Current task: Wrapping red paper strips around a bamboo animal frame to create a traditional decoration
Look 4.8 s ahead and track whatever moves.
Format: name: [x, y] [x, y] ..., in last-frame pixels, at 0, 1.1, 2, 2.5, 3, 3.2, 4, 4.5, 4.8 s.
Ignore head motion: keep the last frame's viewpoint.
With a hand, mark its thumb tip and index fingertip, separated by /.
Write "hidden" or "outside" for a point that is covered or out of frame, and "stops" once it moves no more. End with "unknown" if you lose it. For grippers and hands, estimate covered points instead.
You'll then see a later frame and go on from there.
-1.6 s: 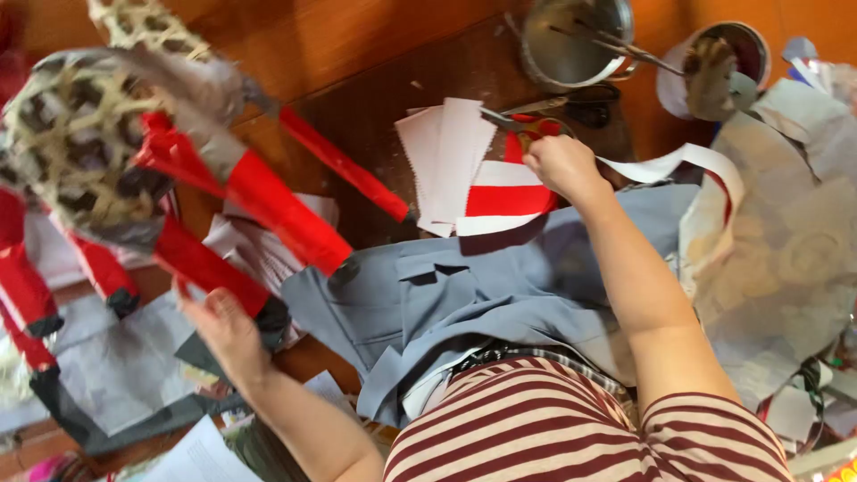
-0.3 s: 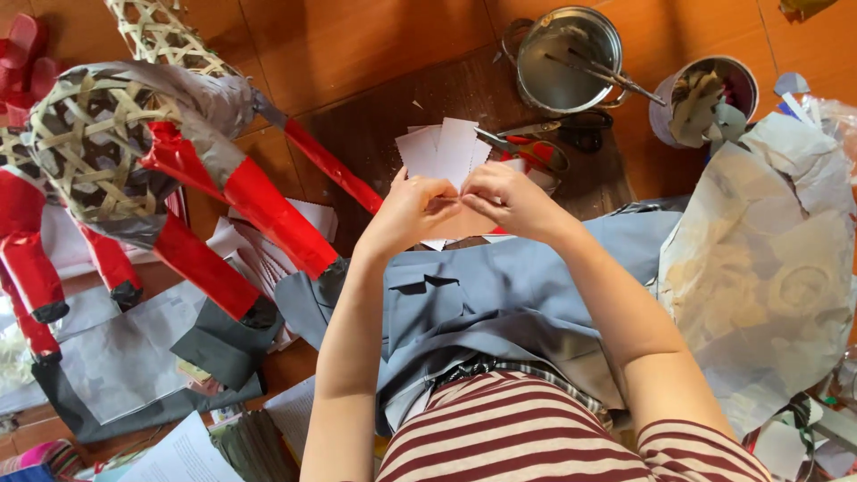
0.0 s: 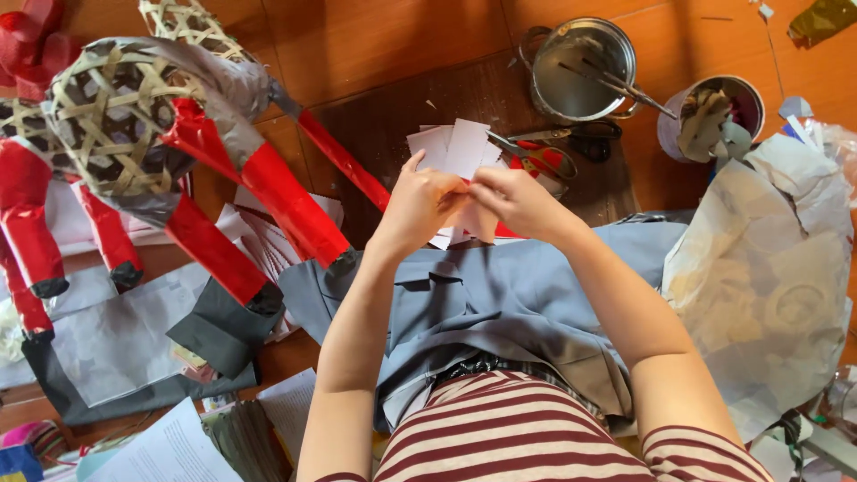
gold-handled scissors: [536, 158] [536, 158] [584, 145] [609, 164] [647, 169] stops
thin glue brush: [600, 82] [600, 82] [600, 82] [600, 82] [600, 82] [610, 78] [558, 115] [444, 166] [406, 138]
long red paper strip with white back: [465, 201] [442, 157] [450, 195] [452, 191] [445, 185] [441, 182] [428, 171] [435, 192] [429, 185]
left hand: [467, 201]/[464, 197] [461, 206]/[447, 180] [458, 214]/[436, 198] [463, 217]/[436, 197] [456, 217]/[435, 199] [454, 223]/[441, 207] [437, 221]/[437, 216] [443, 235]/[444, 235] [450, 251]/[447, 245]
right hand: [475, 189]/[471, 196] [461, 134]/[461, 141] [599, 146]/[597, 145] [633, 172]/[632, 145] [613, 170]/[614, 165] [638, 92]/[635, 96] [566, 153]/[565, 142] [476, 181]/[455, 174] [442, 162]/[425, 148]

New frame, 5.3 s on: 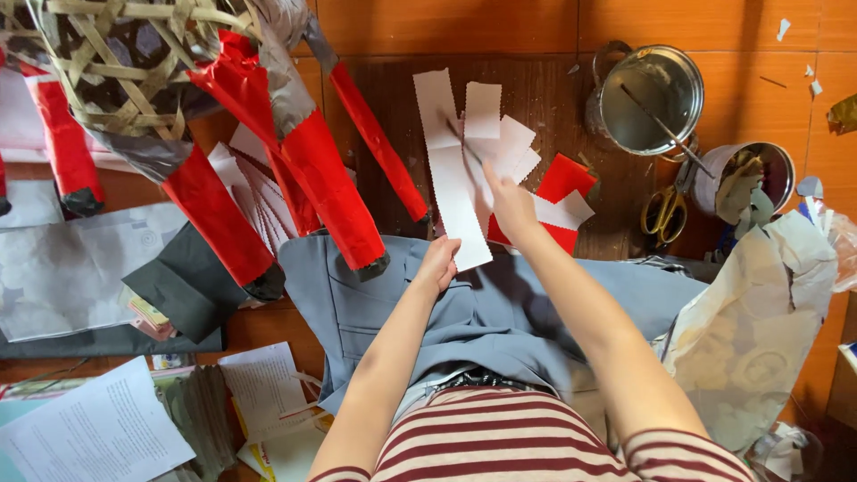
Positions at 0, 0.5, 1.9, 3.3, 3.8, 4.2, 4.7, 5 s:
thin glue brush: [467, 146] [498, 252] [446, 119] [650, 152] stops
long red paper strip with white back: [450, 171] [446, 164] [453, 186] [490, 164] [295, 332] [330, 275] [195, 100] [180, 119]
left hand: [464, 238]/[465, 233] [453, 225]/[458, 220] [461, 243]/[468, 237] [505, 191]/[497, 155] [202, 333]/[148, 297] [315, 287]/[305, 273] [146, 145]/[155, 159] [113, 177]/[106, 181]
right hand: [505, 195]/[486, 164] [542, 276]/[531, 272] [470, 170]/[457, 141] [523, 217]/[521, 206] [461, 348]/[456, 347] [338, 305]/[360, 307] [173, 93]/[171, 94] [230, 89]/[232, 96]

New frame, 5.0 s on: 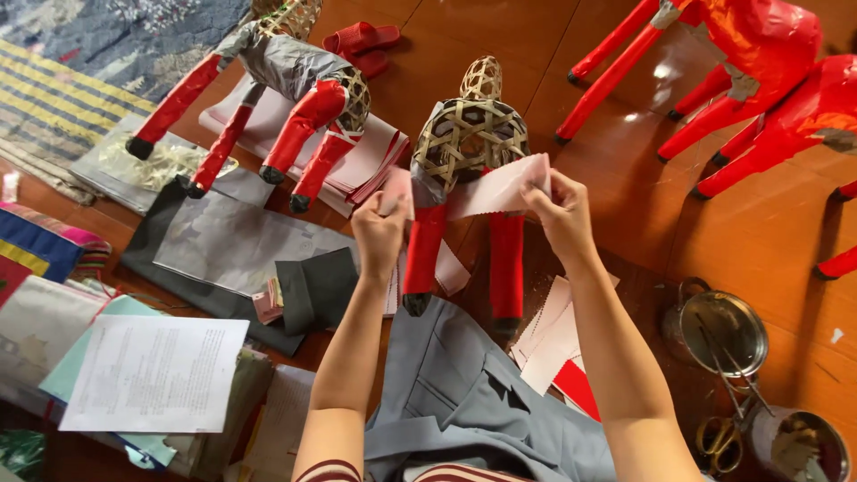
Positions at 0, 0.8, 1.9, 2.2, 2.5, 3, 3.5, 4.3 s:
woven bamboo animal frame with red legs: [469, 154] [469, 154] [469, 154] [469, 154] [469, 154] [469, 154] [469, 154] [482, 170]
long red paper strip with white back: [482, 191] [484, 199] [453, 179] [461, 179] [457, 179] [453, 186] [455, 197] [445, 189]
left hand: [416, 201]/[411, 201] [465, 182]/[467, 183] [443, 179]/[445, 167] [436, 168]/[442, 162] [437, 157]/[443, 159] [435, 157]/[442, 156] [452, 126]/[446, 164] [453, 290]/[418, 229]
right hand: [523, 191]/[523, 194] [521, 212]/[516, 212] [477, 198]/[481, 171] [479, 200]/[489, 173] [482, 183]/[481, 176] [479, 182]/[463, 186] [474, 185]/[461, 197] [522, 284]/[534, 255]

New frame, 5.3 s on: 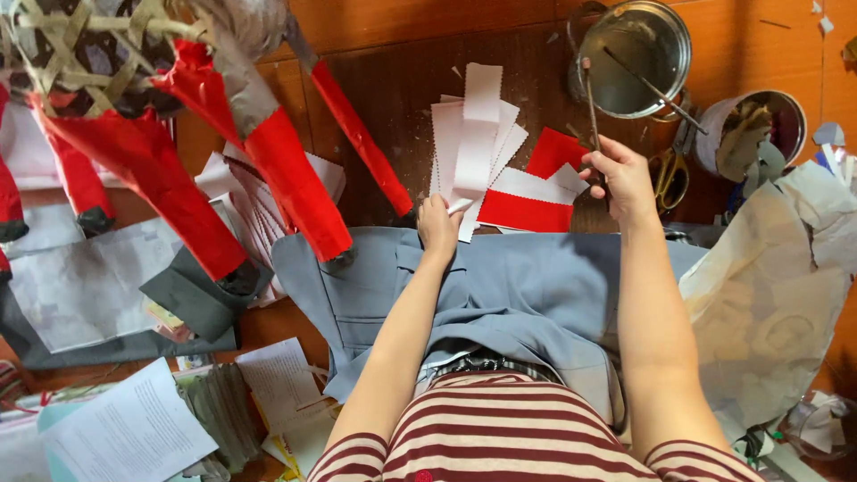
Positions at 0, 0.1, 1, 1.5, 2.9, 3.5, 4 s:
thin glue brush: [592, 114] [594, 106] [471, 167] [491, 251] [463, 106] [620, 113] [620, 113]
long red paper strip with white back: [475, 138] [475, 132] [455, 156] [442, 136] [449, 161] [464, 139] [364, 90]
left hand: [462, 214]/[444, 207] [462, 207]/[443, 200] [460, 209]/[455, 205] [448, 197]/[457, 197] [453, 211]/[451, 214] [449, 146]/[453, 148] [277, 140]/[302, 114]
right hand: [590, 154]/[592, 136] [593, 147]/[586, 138] [508, 210]/[493, 181] [521, 282]/[513, 268] [474, 148]/[467, 131] [526, 166]/[508, 165] [368, 111]/[362, 104]

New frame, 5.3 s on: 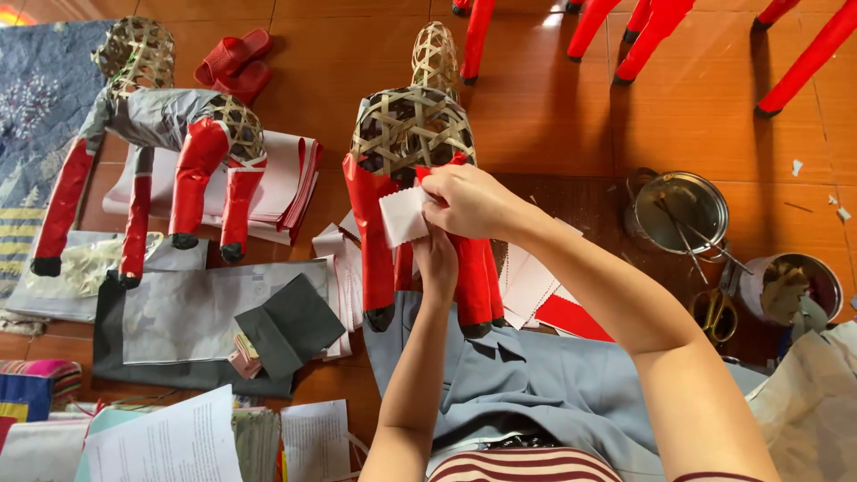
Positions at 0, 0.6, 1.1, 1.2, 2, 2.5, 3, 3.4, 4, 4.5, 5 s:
long red paper strip with white back: [407, 214] [401, 214] [416, 208] [420, 203] [451, 181] [455, 179] [461, 179] [464, 174] [464, 174] [454, 183] [448, 189]
left hand: [435, 222]/[445, 238] [408, 208]/[423, 218] [425, 216]/[435, 210] [429, 209]/[423, 198] [477, 203]/[454, 156] [467, 201]/[437, 159] [439, 204]/[475, 200] [465, 190]/[451, 207] [448, 262]/[419, 228] [461, 296]/[449, 267] [463, 298]/[450, 267]
right hand: [428, 207]/[446, 208] [442, 233]/[438, 208] [423, 205]/[418, 193] [461, 186]/[448, 179] [468, 164]/[466, 171] [462, 156]/[444, 184] [452, 272]/[468, 239] [462, 278]/[476, 237] [612, 201]/[638, 201] [483, 172]/[478, 181] [473, 169]/[469, 181]

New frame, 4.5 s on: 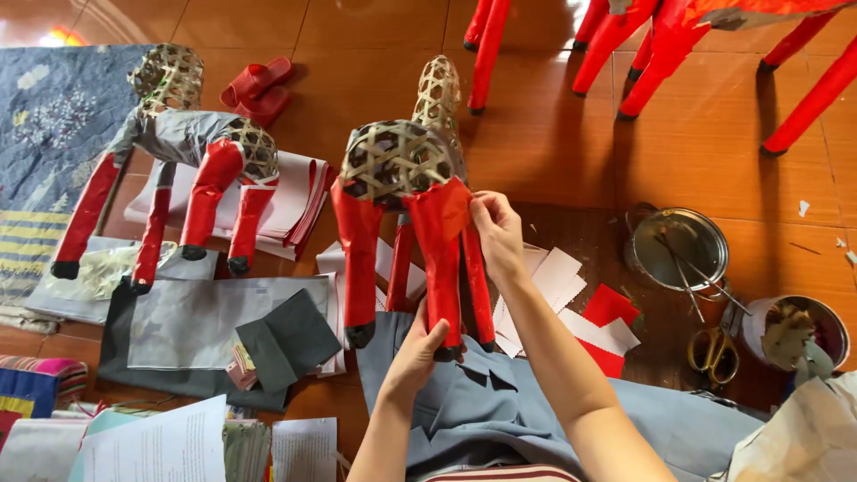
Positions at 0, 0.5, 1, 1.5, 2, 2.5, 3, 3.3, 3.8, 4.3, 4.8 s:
thin glue brush: [683, 278] [683, 278] [683, 278] [683, 278] [683, 278] [683, 278] [683, 278] [684, 261] [649, 272] [555, 285] [555, 336]
narrow white-backed paper strip: [552, 278] [552, 278] [552, 278] [552, 278] [545, 288] [555, 290] [570, 305] stops
wide white-backed paper strip: [532, 261] [532, 261] [532, 261] [532, 261] [532, 261] [536, 265] [538, 285] [552, 293] [544, 292] [534, 294] [532, 289]
left hand: [446, 320]/[439, 290] [448, 321]/[439, 290] [449, 319]/[444, 292] [401, 314]/[438, 298] [514, 311]/[507, 303] [512, 300]/[504, 300] [514, 321]/[505, 315] [519, 325]/[513, 319] [523, 335]/[517, 324] [523, 347]/[521, 333] [529, 334]/[527, 334]
right hand: [472, 201]/[467, 209] [464, 198]/[461, 208] [466, 202]/[437, 214] [514, 234]/[496, 226] [523, 328]/[527, 320] [521, 322]/[525, 318] [612, 289]/[610, 289] [682, 301]/[682, 283] [643, 305]/[633, 296] [581, 323]/[567, 305] [598, 377]/[580, 365]

